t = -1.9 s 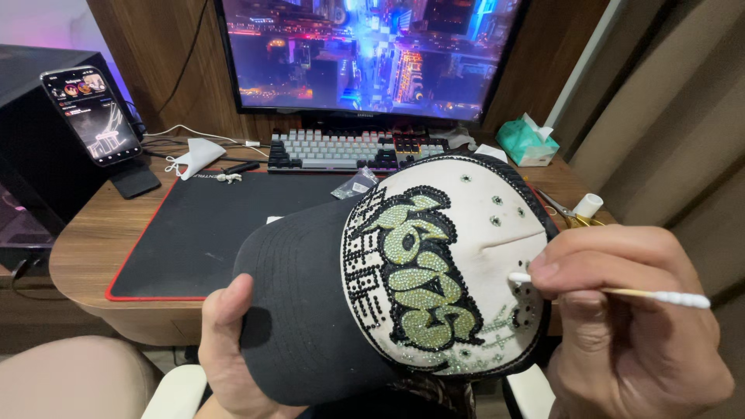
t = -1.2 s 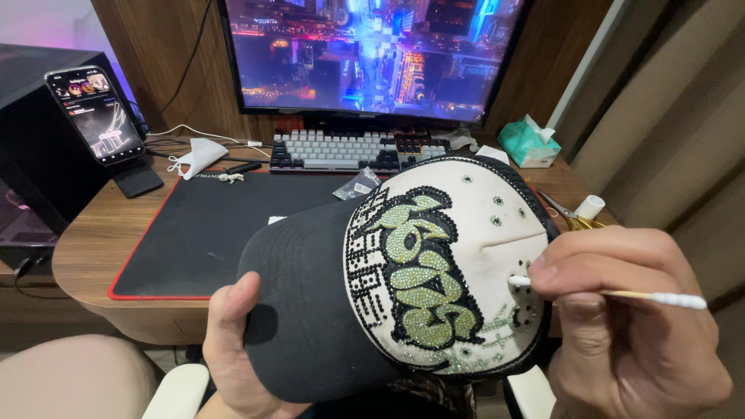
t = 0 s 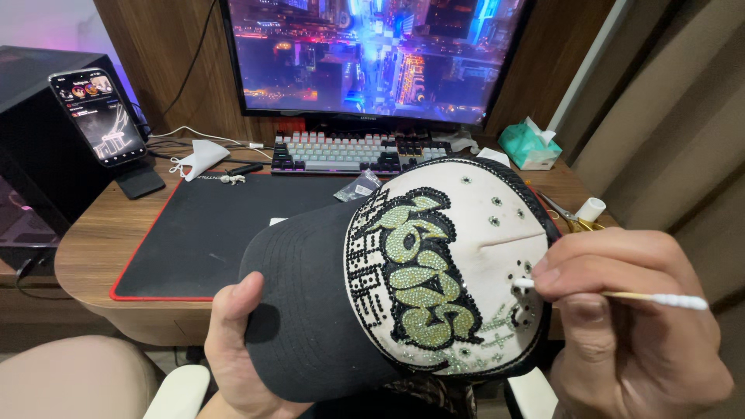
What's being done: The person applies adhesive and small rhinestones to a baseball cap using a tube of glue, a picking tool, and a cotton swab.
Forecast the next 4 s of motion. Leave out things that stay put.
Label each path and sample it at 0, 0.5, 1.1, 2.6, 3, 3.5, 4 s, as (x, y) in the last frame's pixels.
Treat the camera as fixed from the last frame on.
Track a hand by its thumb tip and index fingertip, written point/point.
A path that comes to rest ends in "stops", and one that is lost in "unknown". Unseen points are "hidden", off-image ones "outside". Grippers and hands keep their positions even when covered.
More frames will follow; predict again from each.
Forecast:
black and white rhinestone baseball cap: (398, 279) (399, 280) (399, 280) (227, 176) (229, 177) (229, 176) (220, 173)
cotton swab: (611, 293) (616, 287) (608, 283) (383, 258) (385, 250) stops
white rhinestone picker pen: hidden hidden hidden hidden hidden (414, 250) (423, 216)
left hand: (248, 282)/(301, 253) (252, 283)/(301, 250) (253, 282)/(311, 252) (65, 186)/(123, 170) (66, 186)/(138, 160) (70, 184)/(131, 178) (57, 183)/(116, 160)
right hand: (586, 290)/(552, 276) (591, 287)/(558, 270) (584, 278)/(556, 263) (391, 258)/(397, 254) (394, 253)/(396, 247) (412, 247)/(397, 222) (394, 213)/(382, 203)

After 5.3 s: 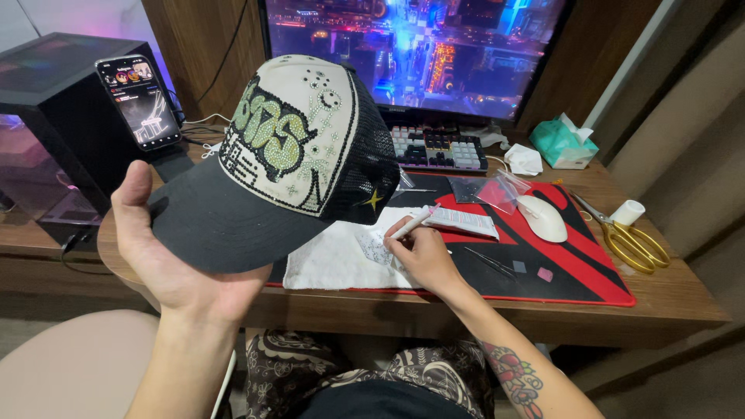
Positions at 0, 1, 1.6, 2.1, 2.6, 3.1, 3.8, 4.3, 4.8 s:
black and white rhinestone baseball cap: (277, 165) (295, 176) (384, 232) (406, 249) stops
white rhinestone picker pen: (411, 226) (463, 194) (613, 193) (703, 275) (696, 278) (690, 275) stops
left hand: (142, 168)/(209, 157) (165, 173)/(222, 163) (291, 216)/(333, 205) (289, 264)/(334, 233) (287, 281)/(318, 240) (287, 284)/(332, 247) (288, 284)/(334, 246) (295, 281)/(335, 244) (299, 279)/(335, 240)
right hand: (390, 240)/(388, 246) (431, 203)/(433, 204) (539, 196)/(544, 197) (585, 240)/(602, 245) (586, 243)/(601, 246) (577, 242)/(590, 243) (573, 237)/(585, 240) stops

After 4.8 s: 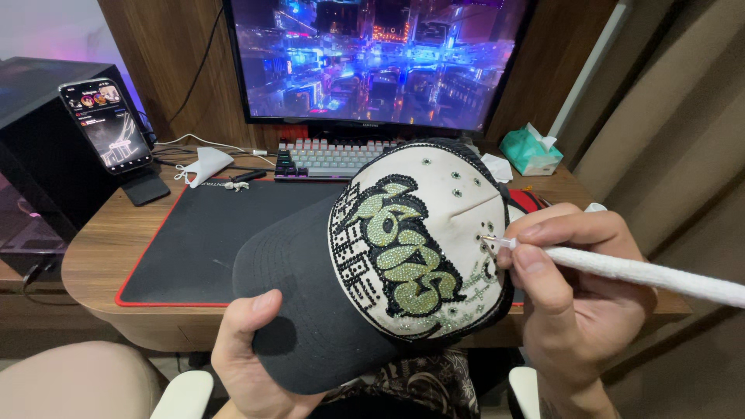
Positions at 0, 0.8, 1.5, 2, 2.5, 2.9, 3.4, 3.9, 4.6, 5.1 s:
black and white rhinestone baseball cap: (374, 263) (373, 263) (374, 263) (376, 263) (376, 263) (376, 263) (286, 214) (254, 203) (257, 201) (249, 198)
white rhinestone picker pen: (629, 270) (625, 268) (623, 265) (622, 266) (622, 262) (628, 225) (563, 192) (415, 224) (423, 217) (394, 228)
left hand: (268, 299)/(305, 257) (267, 301)/(305, 262) (270, 302)/(310, 262) (270, 299)/(310, 259) (270, 297)/(311, 259) (260, 301)/(307, 265) (184, 258)/(204, 198) (147, 229)/(182, 187) stops
right hand: (525, 240)/(535, 241) (520, 237)/(532, 239) (522, 237)/(532, 237) (521, 236)/(532, 239) (527, 238)/(536, 237) (579, 237)/(571, 224) (527, 206)/(517, 202) (391, 247)/(397, 255) (395, 235)/(398, 236) (371, 250)/(368, 246)

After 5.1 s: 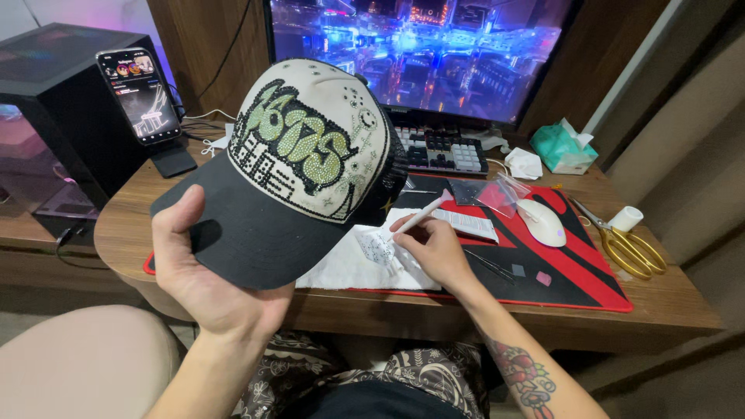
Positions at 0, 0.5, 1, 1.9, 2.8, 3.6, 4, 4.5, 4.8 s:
black and white rhinestone baseball cap: (286, 175) (263, 164) (314, 195) (328, 198) (197, 145) (224, 159) (240, 164) stops
white rhinestone picker pen: (419, 216) (463, 195) (502, 266) (515, 277) (413, 204) (410, 204) (411, 205) (402, 212) (401, 211)
left hand: (191, 194)/(220, 156) (286, 225)/(298, 200) (409, 299)/(426, 285) (410, 317)/(427, 309) (209, 245)/(231, 270) (222, 238)/(233, 228) (234, 238)/(251, 239) (235, 235)/(253, 219) (236, 236)/(254, 224)
right hand: (395, 237)/(392, 233) (440, 202)/(431, 199) (478, 288)/(458, 280) (483, 309)/(465, 298) (387, 221)/(386, 226) (393, 226)/(392, 233) (389, 226)/(389, 231) (379, 231)/(377, 235) (378, 232)/(377, 237)

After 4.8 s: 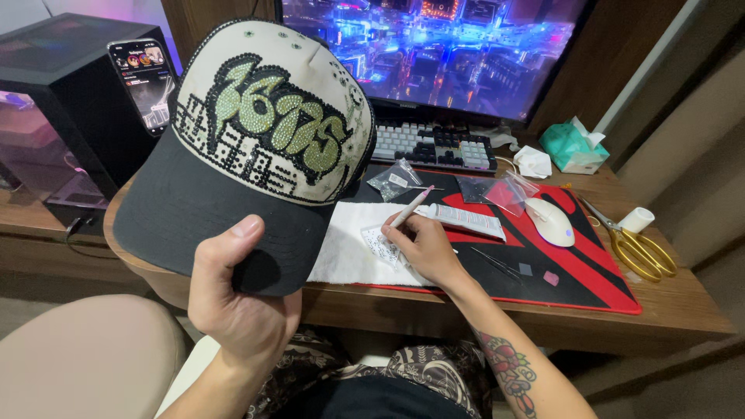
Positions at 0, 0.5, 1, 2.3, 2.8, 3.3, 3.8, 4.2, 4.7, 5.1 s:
black and white rhinestone baseball cap: (249, 157) (264, 164) (387, 226) (407, 244) (405, 244) (406, 243) (415, 242) (280, 154) (271, 154) (280, 156)
white rhinestone picker pen: (409, 208) (428, 199) (644, 192) (708, 238) (709, 238) (705, 236) (718, 226) (484, 173) (404, 198) (401, 200)
left hand: (243, 230)/(262, 218) (259, 231)/(272, 212) (346, 279)/(361, 242) (330, 312)/(374, 277) (333, 313)/(373, 282) (328, 311)/(370, 281) (326, 288)/(357, 238) (205, 198)/(211, 155) (198, 191)/(210, 150) (210, 192)/(219, 155)
right hand: (385, 229)/(384, 234) (400, 216)/(396, 218) (554, 180)/(549, 182) (591, 210)/(581, 212) (591, 209)/(579, 211) (589, 208)/(577, 210) (626, 204)/(613, 205) (454, 180)/(447, 181) (381, 216)/(380, 222) (378, 218)/(381, 228)

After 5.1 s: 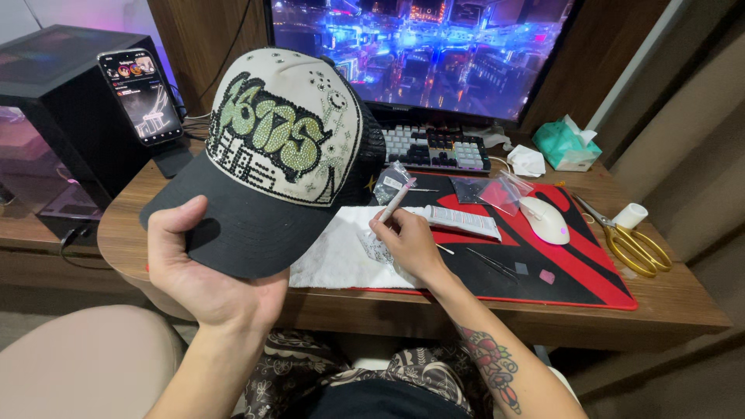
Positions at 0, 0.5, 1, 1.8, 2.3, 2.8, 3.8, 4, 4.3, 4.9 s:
black and white rhinestone baseball cap: (268, 163) (271, 166) (341, 199) (391, 229) stops
white rhinestone picker pen: (395, 203) (397, 201) (571, 150) (671, 204) (672, 210) (671, 210) (670, 211) (668, 210) (671, 216) (669, 217)
left hand: (197, 200)/(206, 164) (202, 204)/(208, 164) (269, 222)/(284, 184) (312, 300)/(332, 243) stops
right hand: (372, 221)/(375, 231) (373, 221)/(374, 226) (513, 150)/(506, 158) (561, 189)/(557, 193) (563, 191)/(558, 197) (556, 191)/(552, 198) (555, 191)/(553, 197) (549, 191)/(550, 197) (555, 194)/(552, 198) (560, 192)/(557, 198)

